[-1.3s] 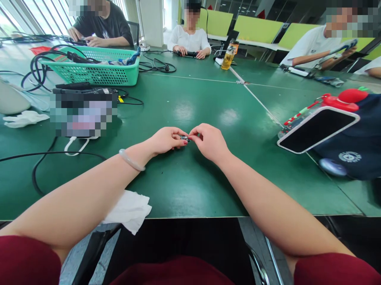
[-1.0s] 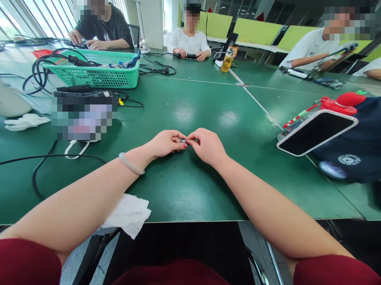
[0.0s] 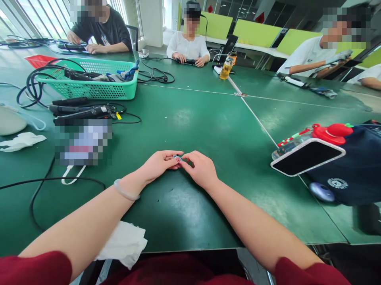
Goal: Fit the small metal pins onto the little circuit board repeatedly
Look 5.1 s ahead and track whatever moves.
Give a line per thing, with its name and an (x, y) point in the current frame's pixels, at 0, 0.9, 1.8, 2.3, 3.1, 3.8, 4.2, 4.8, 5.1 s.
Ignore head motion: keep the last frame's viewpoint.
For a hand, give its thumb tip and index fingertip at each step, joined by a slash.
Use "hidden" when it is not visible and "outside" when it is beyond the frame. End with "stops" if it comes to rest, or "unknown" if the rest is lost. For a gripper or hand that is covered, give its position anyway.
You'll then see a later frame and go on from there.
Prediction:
small circuit board: (177, 158) hidden hidden hidden (166, 148) (166, 150) hidden hidden hidden
left hand: (182, 160)/(184, 154) (132, 142)/(134, 138) (125, 142)/(127, 142) (126, 140)/(129, 141) (169, 148)/(172, 149) (168, 148)/(171, 149) (166, 147)/(169, 150) (165, 147)/(166, 153) (165, 147)/(164, 152)
right hand: (181, 161)/(182, 160) (188, 158)/(186, 159) (193, 158)/(188, 159) (193, 158)/(188, 158) (197, 151)/(194, 154) (221, 137)/(220, 154) (224, 137)/(222, 154) stops

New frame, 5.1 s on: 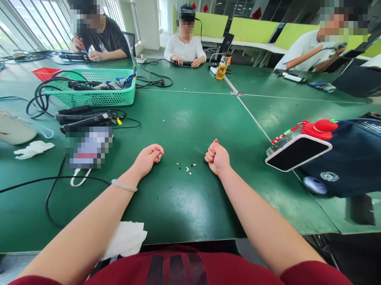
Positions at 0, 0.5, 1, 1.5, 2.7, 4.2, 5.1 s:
small circuit board: hidden hidden hidden (177, 158) (181, 164) (175, 160) (179, 167)
left hand: (162, 149)/(162, 153) (164, 151)/(168, 154) (173, 156)/(177, 156) (175, 163)/(180, 154) (182, 170)/(184, 158) (176, 164)/(178, 158) (182, 172)/(179, 166)
right hand: (217, 137)/(216, 152) (214, 137)/(213, 153) (191, 166)/(190, 162) (191, 162)/(190, 162) (182, 165)/(185, 165) (189, 169)/(190, 172) (189, 167)/(188, 169)

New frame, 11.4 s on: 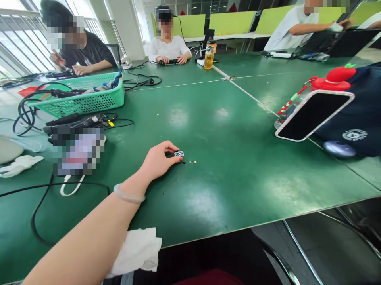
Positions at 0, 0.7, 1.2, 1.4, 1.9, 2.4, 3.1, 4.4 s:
tiny silver pin: (195, 162) (195, 162) (195, 162) (195, 162) (195, 162) (195, 162) (195, 162) (190, 156)

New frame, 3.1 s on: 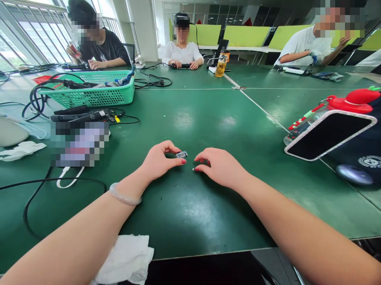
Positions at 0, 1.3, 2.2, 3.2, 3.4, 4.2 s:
left hand: (186, 163)/(176, 155) (187, 167)/(179, 160) (188, 165)/(181, 158) (127, 146)/(131, 142) (124, 148)/(127, 145) (165, 147)/(169, 145)
right hand: (196, 165)/(194, 163) (198, 161)/(198, 165) (190, 160)/(189, 159) (197, 153)/(195, 156) (197, 155)/(195, 158) (194, 160)/(192, 159)

